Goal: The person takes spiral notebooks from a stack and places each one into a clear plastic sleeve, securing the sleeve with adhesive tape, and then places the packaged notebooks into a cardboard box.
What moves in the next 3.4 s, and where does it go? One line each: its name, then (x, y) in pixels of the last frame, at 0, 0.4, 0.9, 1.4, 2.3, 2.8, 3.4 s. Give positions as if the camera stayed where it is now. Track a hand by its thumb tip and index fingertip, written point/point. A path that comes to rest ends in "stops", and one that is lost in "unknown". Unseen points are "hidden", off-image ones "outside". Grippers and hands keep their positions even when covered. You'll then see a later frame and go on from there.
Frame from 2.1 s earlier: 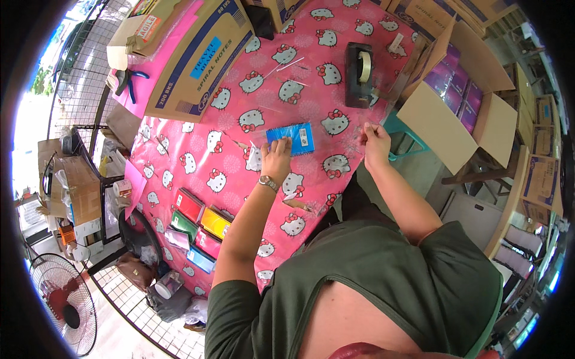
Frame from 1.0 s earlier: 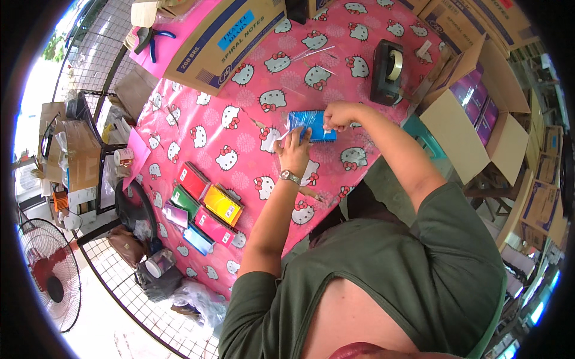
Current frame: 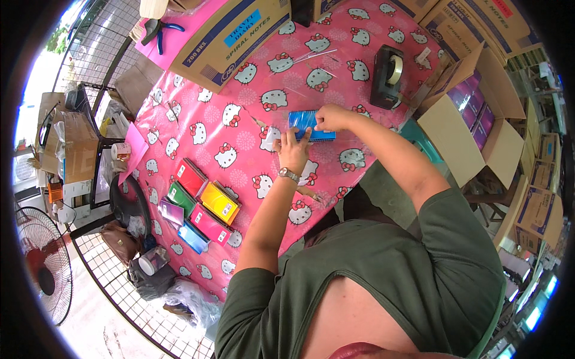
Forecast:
plastic-wrapped bundle of spiral notebooks: (310, 127) (311, 125) (309, 129) (324, 132) (327, 134) (319, 130) (319, 134)
left hand: (308, 144)/(310, 130) (313, 146)/(304, 126) (323, 149)/(320, 126) (310, 136)/(307, 121) (321, 154)/(323, 138) (310, 137)/(305, 133) (316, 135)/(315, 123)
right hand: (316, 130)/(324, 127) (320, 132)/(329, 126) (311, 114)/(310, 108) (338, 122)/(323, 117) (344, 138)/(337, 132) (374, 88)/(373, 87) (342, 104)/(340, 107)

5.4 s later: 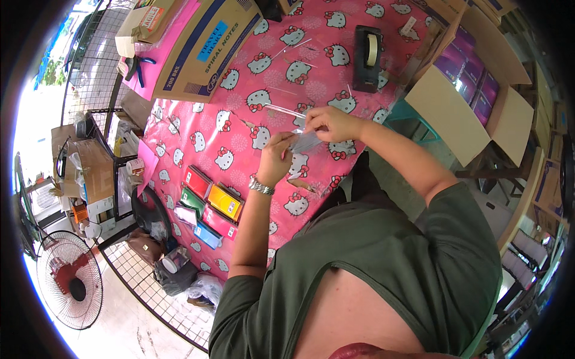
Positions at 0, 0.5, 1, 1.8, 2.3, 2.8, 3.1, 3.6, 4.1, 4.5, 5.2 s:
plastic-wrapped bundle of spiral notebooks: (305, 141) (295, 134) (301, 136) (305, 142) (305, 141) (304, 142) (303, 109) (489, 75) (483, 58) hidden hidden
bundle of assorted-color spiral notebooks: hidden hidden hidden hidden hidden hidden hidden hidden hidden (182, 225) (194, 213)
left hand: (294, 151)/(298, 137) (296, 145)/(290, 142) (289, 144)/(284, 132) (293, 148)/(292, 139) (293, 143)/(291, 135) (297, 157)/(293, 141) (319, 140)/(289, 128) (313, 154)/(298, 134) (248, 195)/(230, 191) (189, 216)/(186, 217) (198, 215)/(190, 220)
right hand: (317, 138)/(310, 134) (301, 133)/(305, 131) (373, 85)/(372, 88) (293, 129)/(301, 114) (301, 135)/(303, 120) (316, 136)/(306, 116) (310, 129)/(312, 97) (486, 68)/(492, 74) (464, 59)/(479, 57) (224, 158)/(214, 151) (199, 197)/(200, 190)

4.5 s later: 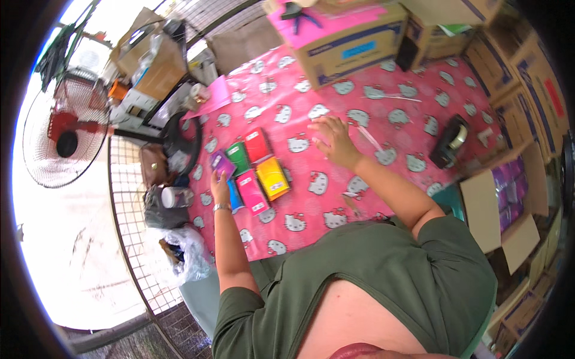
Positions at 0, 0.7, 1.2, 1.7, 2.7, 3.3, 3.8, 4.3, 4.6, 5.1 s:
bundle of assorted-color spiral notebooks: (222, 164) (234, 165) (237, 170) (229, 157) (271, 214) (279, 235) (282, 238) (251, 228) (254, 231) (312, 187)
left hand: (236, 162)/(230, 160) (235, 167)/(224, 167) (217, 158)/(222, 162) (232, 167)/(223, 160) (266, 215)/(264, 211) (262, 235)/(272, 225) (273, 241)/(274, 235) (244, 235)/(250, 223) (247, 239)/(251, 232) (305, 191)/(309, 184)
right hand: (326, 138)/(322, 126) (253, 154)/(259, 149) (216, 145)/(216, 143) (230, 158)/(236, 152) (286, 190)/(279, 184) (269, 210)/(260, 219) (266, 184)/(250, 174) (243, 209)/(245, 193) (242, 188)/(251, 178) (312, 186)/(322, 164)

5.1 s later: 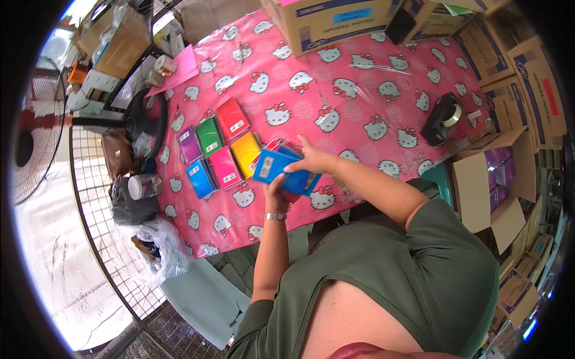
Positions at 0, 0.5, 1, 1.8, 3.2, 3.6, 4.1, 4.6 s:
bundle of assorted-color spiral notebooks: (285, 171) (340, 152) (341, 162) (406, 151) (356, 135) stops
clear plastic wrapping sheet: hidden (366, 100) (366, 100) (362, 148) (374, 156) (373, 153) (375, 149) (367, 130)
left hand: (278, 177)/(281, 168) (346, 168)/(334, 139) (346, 175)/(335, 149) (340, 168)/(345, 160) (349, 182)/(347, 178) (335, 183)/(339, 178) (337, 177)/(333, 176) (366, 173)/(361, 150)
right hand: (287, 171)/(294, 144) (348, 166)/(354, 137) (352, 174)/(356, 141) (420, 144)/(419, 145) (375, 140)/(386, 132) (393, 171)/(392, 170) (384, 166)/(387, 162) (373, 112)/(374, 111)

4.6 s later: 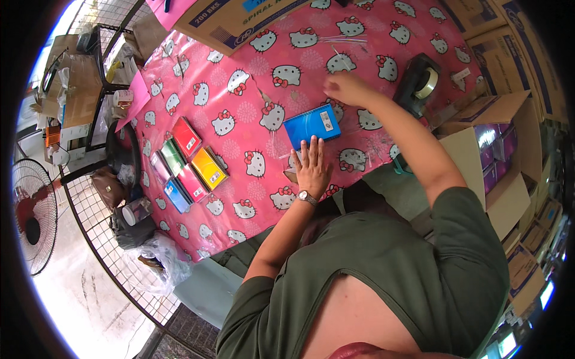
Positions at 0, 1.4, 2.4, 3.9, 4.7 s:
bundle of assorted-color spiral notebooks: (313, 127) (316, 122) (317, 115) (312, 122) (310, 123)
left hand: (331, 163)/(320, 140) (307, 133)/(304, 120) (304, 127)/(300, 124) (315, 141)/(306, 123) (326, 146)/(312, 131)
right hand: (329, 93)/(332, 91) (315, 123)/(313, 120) (400, 110)/(402, 108) (310, 105)/(315, 108) (321, 107)/(323, 93)

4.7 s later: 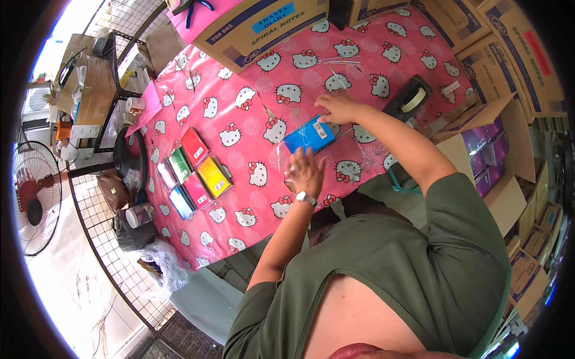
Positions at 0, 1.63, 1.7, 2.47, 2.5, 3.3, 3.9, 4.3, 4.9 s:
bundle of assorted-color spiral notebooks: (309, 137) (302, 145) (301, 146) (304, 139) (303, 139) (301, 143) (294, 140) (286, 149) (291, 156)
clear plastic wrapping sheet: (309, 137) (303, 144) (302, 145) (306, 138) (306, 138) (301, 142) (293, 140) (283, 148) (291, 156)
left hand: (324, 158)/(311, 144) (285, 146)/(298, 140) (283, 149)/(296, 144) (292, 138)/(290, 133) (291, 137)/(290, 132) (289, 139)/(291, 133) (286, 166)/(291, 167) (286, 167)/(281, 147) (263, 157)/(269, 141)
right hand: (320, 122)/(321, 110) (312, 149)/(310, 141) (311, 157)/(310, 149) (401, 118)/(400, 120) (399, 118)/(398, 119) (299, 136)/(303, 126) (294, 159)/(285, 121) (304, 164)/(311, 135) (315, 148)/(306, 134)

